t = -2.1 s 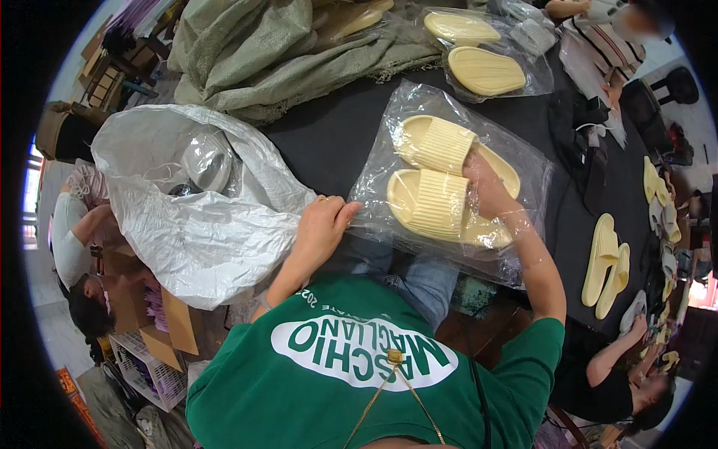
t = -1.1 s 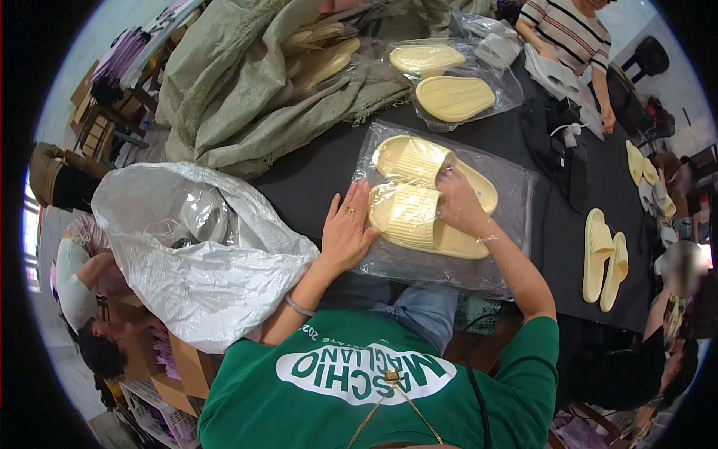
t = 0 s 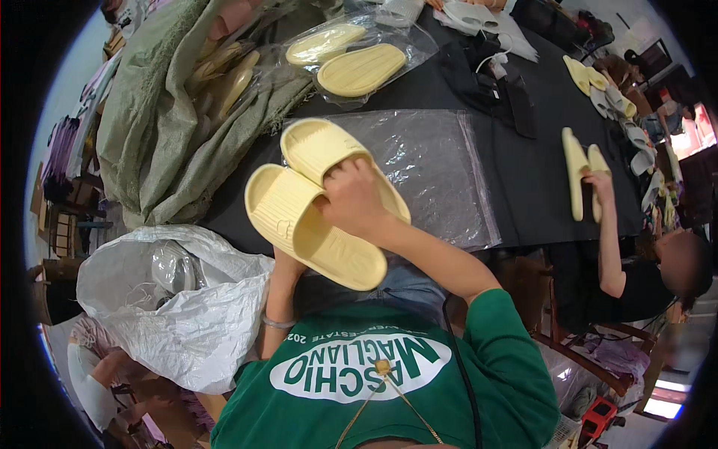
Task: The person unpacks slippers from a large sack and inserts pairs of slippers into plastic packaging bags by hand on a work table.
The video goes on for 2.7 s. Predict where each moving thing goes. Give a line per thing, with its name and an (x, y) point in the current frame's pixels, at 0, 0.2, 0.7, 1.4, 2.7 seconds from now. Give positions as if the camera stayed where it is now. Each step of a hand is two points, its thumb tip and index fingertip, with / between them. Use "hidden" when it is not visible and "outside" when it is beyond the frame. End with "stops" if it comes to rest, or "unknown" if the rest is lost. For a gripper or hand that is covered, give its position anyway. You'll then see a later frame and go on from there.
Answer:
pair of yellow slippers: (325, 202) (374, 192) (431, 172) (431, 176) (508, 154)
clear plastic bag: (415, 180) (415, 180) (375, 188) (384, 186) (390, 188)
left hand: (321, 233)/(310, 208) (316, 214)/(307, 191) (328, 150)/(310, 131) (314, 145)/(297, 128) (327, 187)/(309, 163)
right hand: (321, 202)/(328, 188) (370, 185)/(382, 181) (430, 160)/(441, 156) (431, 162)/(443, 155) (522, 158)/(528, 153)

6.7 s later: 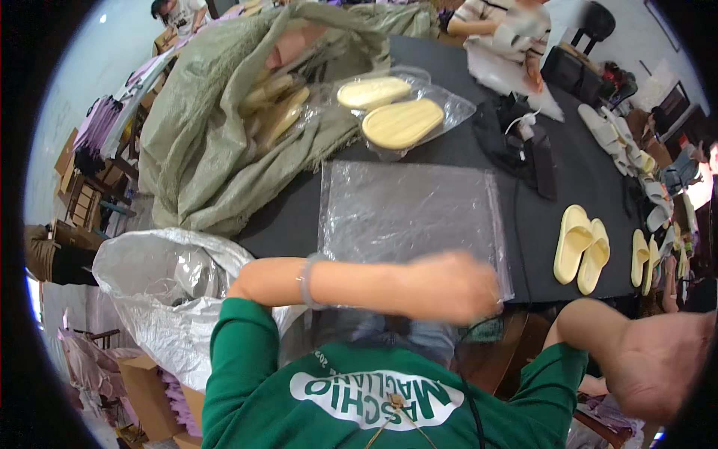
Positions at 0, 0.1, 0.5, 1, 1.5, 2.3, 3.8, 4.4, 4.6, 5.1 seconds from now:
pair of yellow slippers: (390, 110) (390, 110) (392, 109) (416, 61) (420, 232) (406, 233) (460, 218) (465, 193) (394, 227) (448, 215)
clear plastic bag: (398, 112) (398, 112) (401, 111) (414, 58) (418, 234) (411, 234) (410, 234) (386, 234) (423, 226) (403, 233)
left hand: (473, 310)/(494, 302) (442, 236)/(471, 227) (363, 125)/(387, 104) (349, 29)/(338, 24) (343, 188)/(353, 190) (326, 271)/(328, 278) (362, 280)/(353, 242) (368, 278)/(357, 240) (374, 281)/(364, 246) (366, 229)/(352, 209)

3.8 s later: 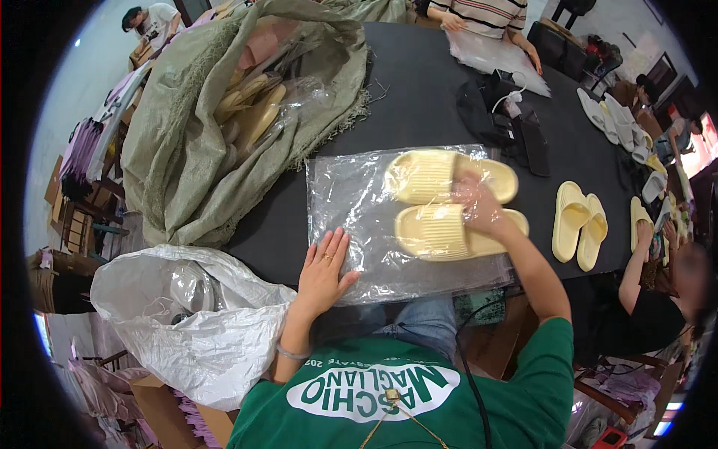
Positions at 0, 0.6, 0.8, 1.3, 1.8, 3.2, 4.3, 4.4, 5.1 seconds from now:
pair of yellow slippers: (454, 205) (457, 182) (385, 220) (441, 202) (441, 200) (542, 222) (574, 227) (572, 230) (584, 235)
clear plastic bag: (404, 224) (379, 226) (417, 216) (397, 223) (395, 222) (410, 226) stops
large green woven sack: (236, 118) (236, 118) (236, 118) (236, 118) (236, 118) (236, 118) (236, 118) (236, 118) (217, 118)
left hand: (358, 275)/(346, 237) (364, 273)/(350, 235) (371, 275)/(357, 240) (357, 223)/(342, 203) (321, 168)/(309, 157) unknown
right hand: (454, 209)/(450, 197) (477, 195)/(480, 174) (394, 220)/(391, 209) (441, 192)/(448, 187) (440, 190)/(448, 185) (549, 213)/(548, 201) (574, 209)/(589, 198) (570, 205)/(588, 192) (403, 214)/(397, 199)

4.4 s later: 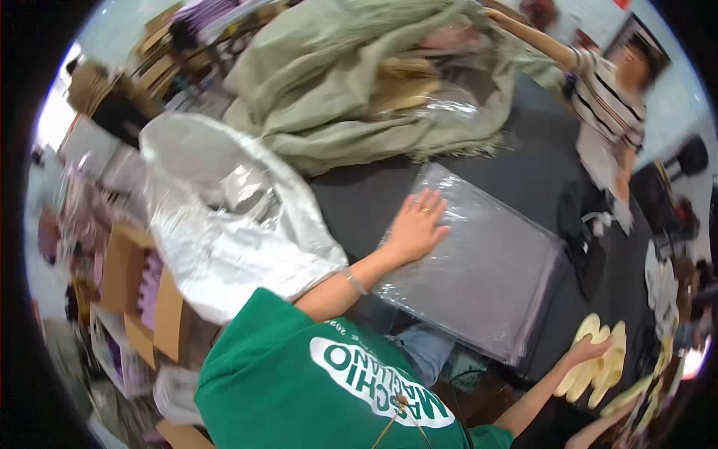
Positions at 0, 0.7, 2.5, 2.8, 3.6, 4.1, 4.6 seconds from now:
large green woven sack: (365, 88) (376, 72) (421, 82) (459, 78) (521, 101) (506, 88) (511, 90)
left hand: (447, 229)/(443, 201) (302, 46)/(266, 55) (454, 184)/(445, 172) (370, 98)/(342, 101) (454, 33)/(433, 8) unknown
right hand: (594, 336)/(614, 335) (477, 257)/(481, 242) (520, 59)/(522, 63) (608, 118)/(609, 120) (691, 195)/(677, 173) (589, 146)/(587, 127) (529, 175)/(525, 178)

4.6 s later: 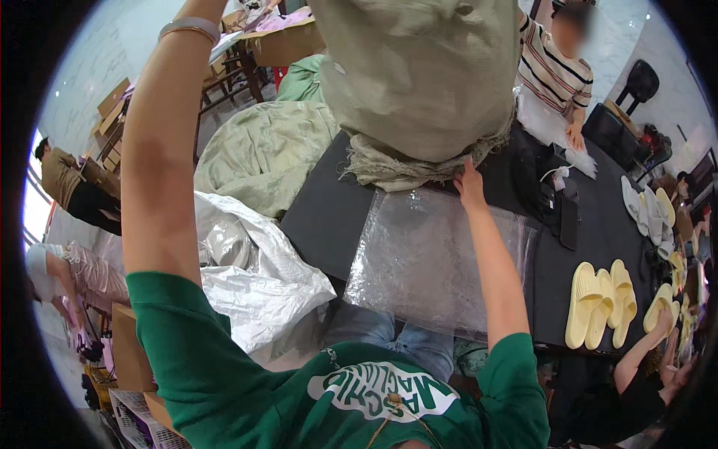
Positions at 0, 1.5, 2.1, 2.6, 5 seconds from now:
large green woven sack: (421, 88) (371, 78) (348, 89) (301, 102) (275, 133)
pair of light grey slippers: hidden hidden hidden (362, 120) (320, 133)
clear plastic bag: hidden hidden hidden (366, 123) (330, 138)
left hand: outside (345, 66)/(363, 72) (290, 85)/(307, 80) (247, 106)/(256, 104) (373, 144)/(349, 152)
right hand: (463, 157)/(462, 161) (350, 113)/(339, 97) (401, 85)/(429, 61) (406, 126)/(415, 104) (487, 299)/(486, 286)

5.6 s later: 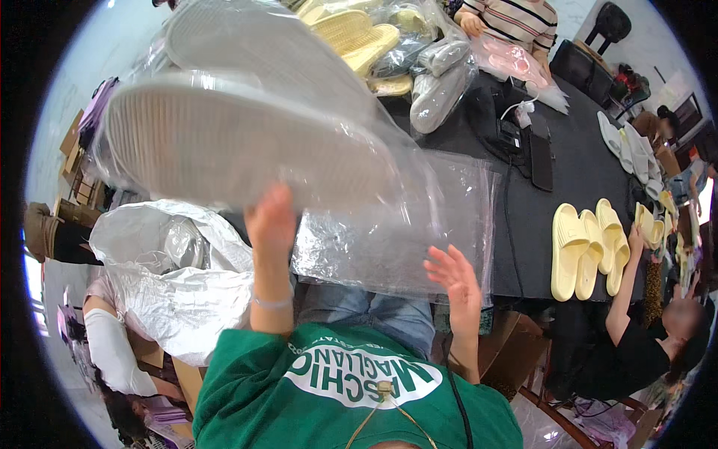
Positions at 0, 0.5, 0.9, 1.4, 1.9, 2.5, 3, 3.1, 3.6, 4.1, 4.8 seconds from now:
pair of light grey slippers: (258, 112) (370, 224) (401, 127) (400, 205) stops
clear plastic bag: (269, 118) (360, 218) (398, 130) (392, 214) (398, 217) (395, 215) (392, 213) (388, 212) (392, 214) stops
left hand: (270, 209)/(264, 167) (333, 316)/(349, 269) (350, 231)/(348, 211) (294, 221)/(292, 203) (291, 239)/(293, 243) (282, 238)/(285, 250) (292, 242)/(295, 242) (296, 248)/(293, 242) (328, 180)/(312, 189) (316, 191)/(310, 191) (321, 207)/(311, 192)
right hand: (452, 281)/(453, 247) (403, 292)/(414, 253) (467, 202)/(473, 170) (461, 271)/(463, 258) (478, 268)/(481, 266) (479, 276)/(484, 276) (496, 248)/(489, 246) (489, 237)/(483, 232) (483, 209)/(467, 204) (434, 205)/(433, 190) (399, 214)/(404, 202)

